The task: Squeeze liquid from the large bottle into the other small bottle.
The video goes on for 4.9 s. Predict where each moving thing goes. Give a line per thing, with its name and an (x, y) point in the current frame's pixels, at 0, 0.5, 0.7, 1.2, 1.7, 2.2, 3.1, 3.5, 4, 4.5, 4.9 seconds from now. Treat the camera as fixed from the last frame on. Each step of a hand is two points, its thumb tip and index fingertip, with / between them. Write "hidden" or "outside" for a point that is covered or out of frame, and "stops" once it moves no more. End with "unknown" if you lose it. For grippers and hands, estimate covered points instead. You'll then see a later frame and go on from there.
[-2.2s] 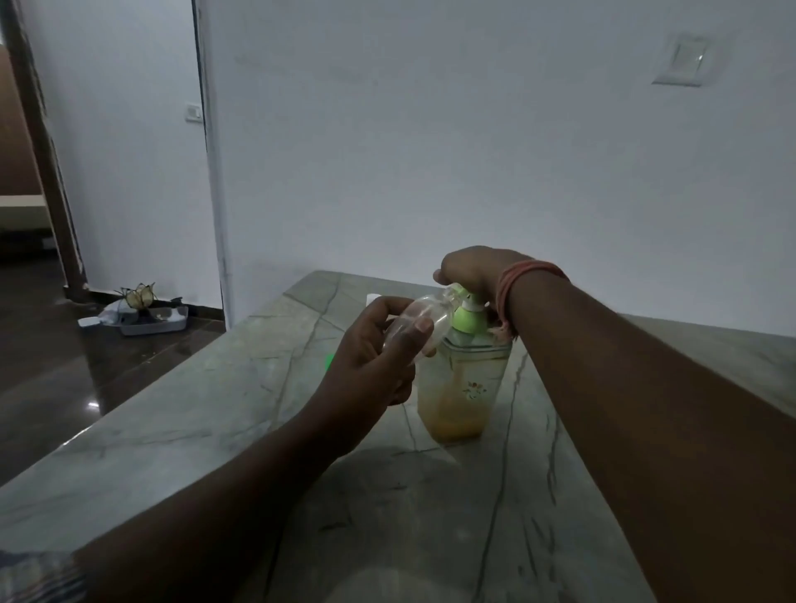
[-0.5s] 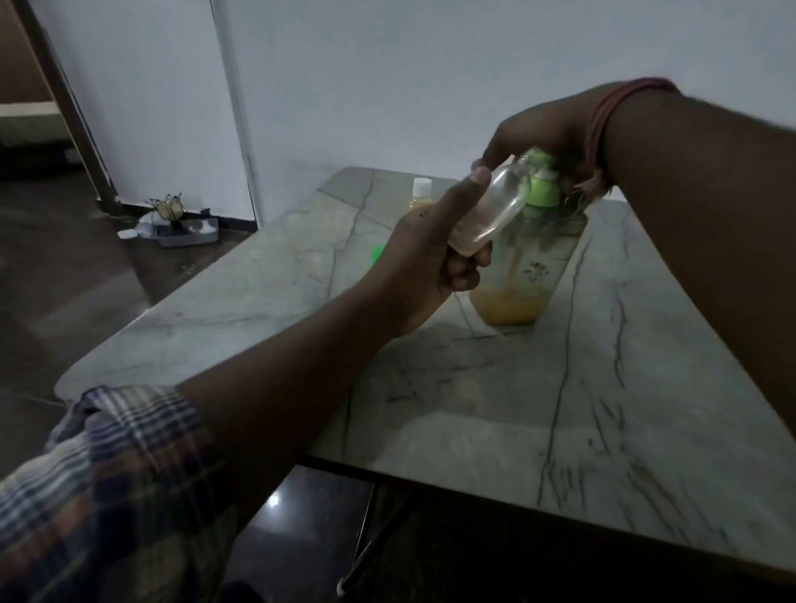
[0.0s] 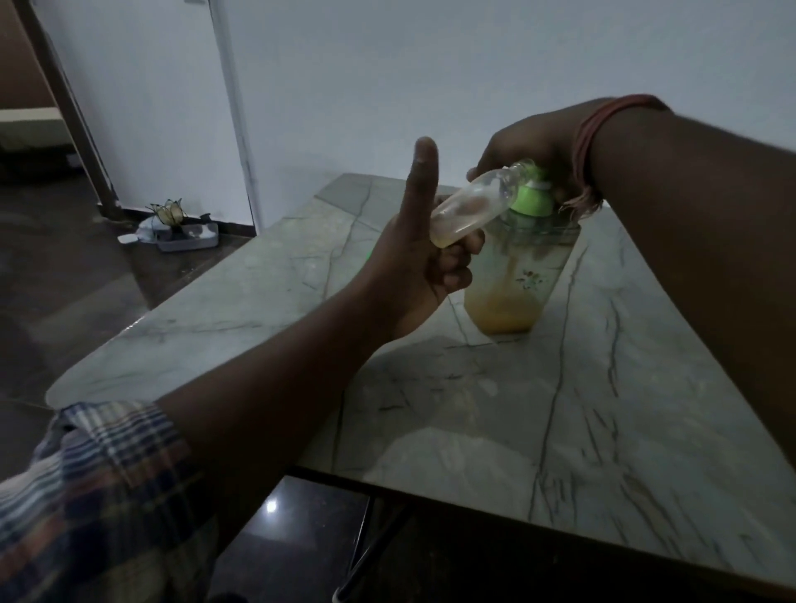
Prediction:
left hand: (419, 153)/(497, 206) (462, 194)/(490, 213) (461, 209)/(495, 211) (465, 196)/(472, 222) (472, 195)/(476, 219) (469, 193)/(474, 218) (470, 190)/(474, 215) (467, 195)/(475, 217) (470, 193)/(480, 217) (453, 183)/(474, 229) (439, 181)/(463, 243)

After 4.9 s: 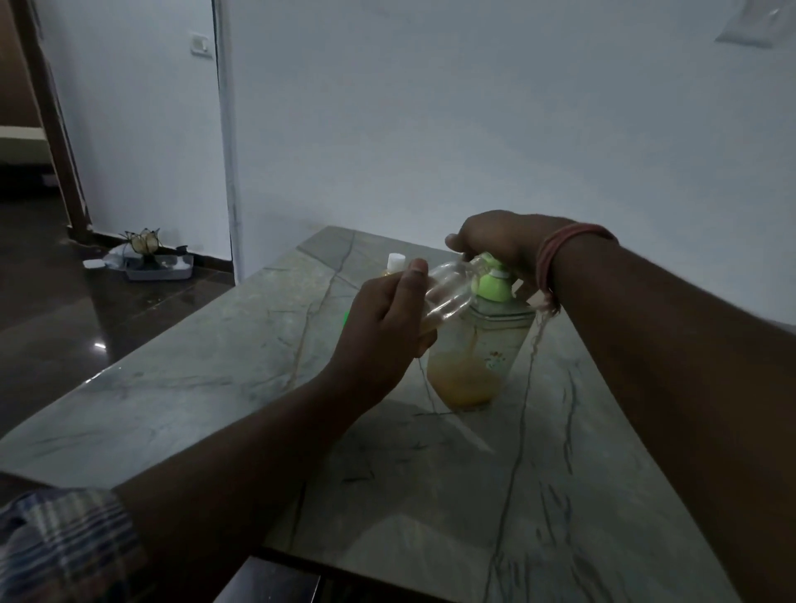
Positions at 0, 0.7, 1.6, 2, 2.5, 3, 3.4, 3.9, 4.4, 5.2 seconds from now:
right hand: (452, 240)/(460, 259) (446, 223)/(453, 248) (439, 235)/(466, 261) (436, 227)/(463, 255) (446, 223)/(455, 251) (440, 241)/(464, 258) (432, 222)/(458, 254) (441, 225)/(452, 248) (443, 228)/(458, 250) (436, 237)/(464, 256)

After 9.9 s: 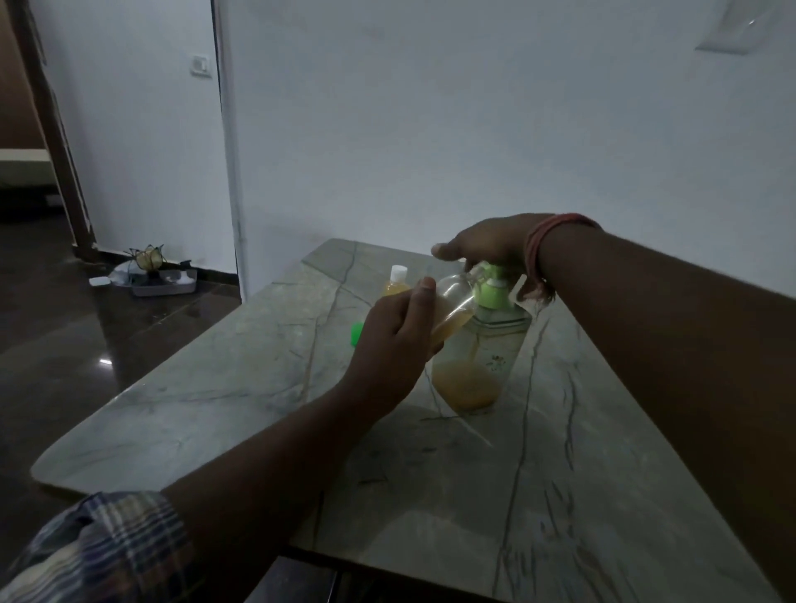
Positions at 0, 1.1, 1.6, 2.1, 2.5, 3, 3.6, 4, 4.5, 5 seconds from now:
right hand: (435, 248)/(462, 263) (443, 251)/(454, 268) (440, 248)/(453, 265) (441, 234)/(453, 261) (443, 236)/(453, 261) (437, 237)/(453, 256) (435, 232)/(451, 255) (436, 232)/(454, 258) (440, 243)/(453, 265) (442, 249)/(459, 267)

